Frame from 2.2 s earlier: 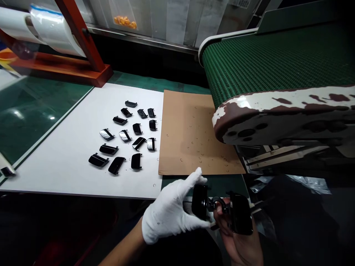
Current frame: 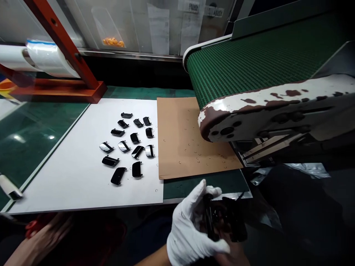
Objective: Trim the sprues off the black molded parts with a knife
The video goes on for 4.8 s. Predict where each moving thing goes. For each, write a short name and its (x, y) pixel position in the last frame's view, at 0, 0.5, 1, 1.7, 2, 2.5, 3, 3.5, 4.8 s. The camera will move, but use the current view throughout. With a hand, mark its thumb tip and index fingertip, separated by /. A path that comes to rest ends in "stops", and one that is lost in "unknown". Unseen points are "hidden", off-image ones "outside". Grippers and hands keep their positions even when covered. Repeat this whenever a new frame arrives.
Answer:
glossy black molded part: (207, 216) (207, 222) (207, 220) (204, 210) (202, 215) (212, 217) (224, 219) (214, 230) (226, 212)
glossy black molded part: (235, 219) (230, 233) (214, 230) (222, 217) (216, 203) (198, 219) (248, 226) (207, 212) (243, 199)
trimming knife with pale handle: (249, 218) (253, 233) (254, 247) (239, 215) (236, 221) (224, 228) (261, 227) (234, 227) (258, 215)
black plastic sprue: (219, 216) (211, 221) (209, 217) (207, 211) (207, 212) (219, 215) (230, 218) hidden (232, 207)
left hand: (239, 254)/(205, 180) (217, 261)/(209, 199) outside/(216, 206) (209, 225)/(200, 185) (217, 233)/(222, 210) (211, 256)/(211, 237) (242, 254)/(224, 200) (237, 256)/(228, 230) (239, 232)/(228, 195)
right hand: (220, 218)/(211, 209) (221, 230)/(219, 237) (215, 231)/(215, 236) (214, 217)/(205, 206) (216, 207)/(217, 220) (205, 221)/(206, 233) (232, 220)/(225, 216) (218, 216)/(216, 217) (232, 205)/(232, 202)

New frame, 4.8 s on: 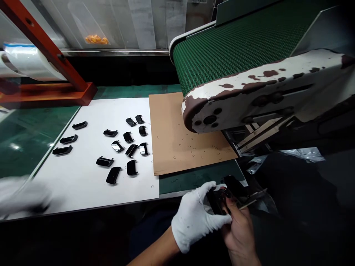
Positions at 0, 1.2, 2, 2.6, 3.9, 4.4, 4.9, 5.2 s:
glossy black molded part: (215, 202) (175, 167) (166, 157) stops
glossy black molded part: (235, 188) (228, 172) (206, 196) (196, 190) hidden hidden hidden hidden
trimming knife with pale handle: (250, 202) (238, 197) (219, 198) (236, 191) hidden hidden hidden hidden
black plastic sprue: (225, 197) (224, 191) (223, 200) (207, 187) hidden hidden hidden hidden
left hand: (231, 220)/(221, 186) (179, 174)/(176, 154) (219, 217)/(224, 169) (199, 196)/(205, 164) unknown
right hand: (224, 194)/(225, 192) (226, 185)/(228, 191) (220, 194)/(213, 193) (211, 187)/(207, 184) (277, 165)/(269, 156) (320, 172)/(330, 164) unknown

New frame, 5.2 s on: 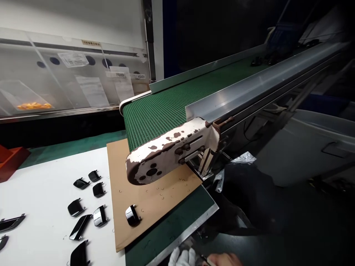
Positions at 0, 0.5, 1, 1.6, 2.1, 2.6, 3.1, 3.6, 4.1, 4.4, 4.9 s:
glossy black molded part: hidden (190, 250) (193, 259) hidden hidden hidden (186, 264) (174, 265) outside outside outside
trimming knife with pale handle: hidden (247, 223) (221, 232) (227, 260) (223, 265) (220, 239) (218, 236) (206, 241) (190, 254) stops

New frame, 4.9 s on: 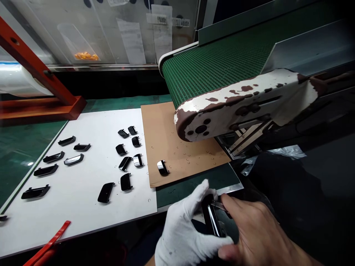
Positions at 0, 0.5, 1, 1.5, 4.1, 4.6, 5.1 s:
glossy black molded part: (163, 168) (163, 168) (163, 168) (163, 168) (184, 195) (185, 200) (193, 211)
glossy black molded part: (211, 218) (210, 216) (208, 214) (209, 207) (80, 180) stops
trimming knife with pale handle: (222, 207) (219, 210) (217, 212) (231, 208) hidden (212, 206) (204, 200)
left hand: (239, 245)/(211, 182) (231, 241)/(210, 185) (228, 239)/(206, 184) (237, 243)/(205, 176) (198, 211)/(179, 167) (203, 223)/(185, 169) (214, 240)/(192, 173)
right hand: (223, 259)/(218, 214) (223, 253)/(219, 219) (220, 247)/(221, 220) (249, 228)/(226, 221) unknown

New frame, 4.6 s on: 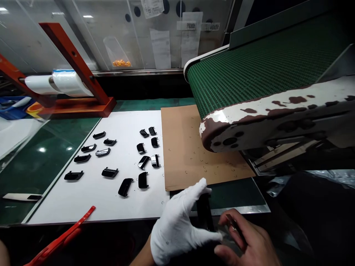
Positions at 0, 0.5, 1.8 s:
glossy black molded part: (204, 213) (213, 228) (212, 225)
trimming knife with pale handle: (234, 227) (227, 219) (226, 227)
left hand: (222, 243)/(206, 179) outside/(214, 186) (232, 260)/(211, 189)
right hand: (214, 259)/(220, 230) outside/(223, 223) outside/(224, 227)

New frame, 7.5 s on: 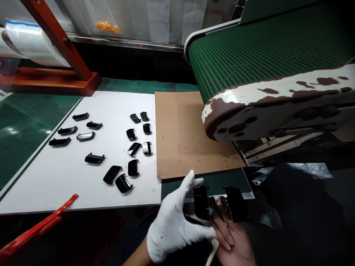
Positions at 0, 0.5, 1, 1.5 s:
trimming knife with pale handle: hidden (216, 241) (221, 234) (228, 233)
pair of black molded parts on a sprue: (219, 204) (212, 207) (210, 210) (210, 212)
left hand: (213, 236)/(191, 169) (207, 229)/(196, 173) (203, 224)/(206, 180) (203, 228)/(207, 185)

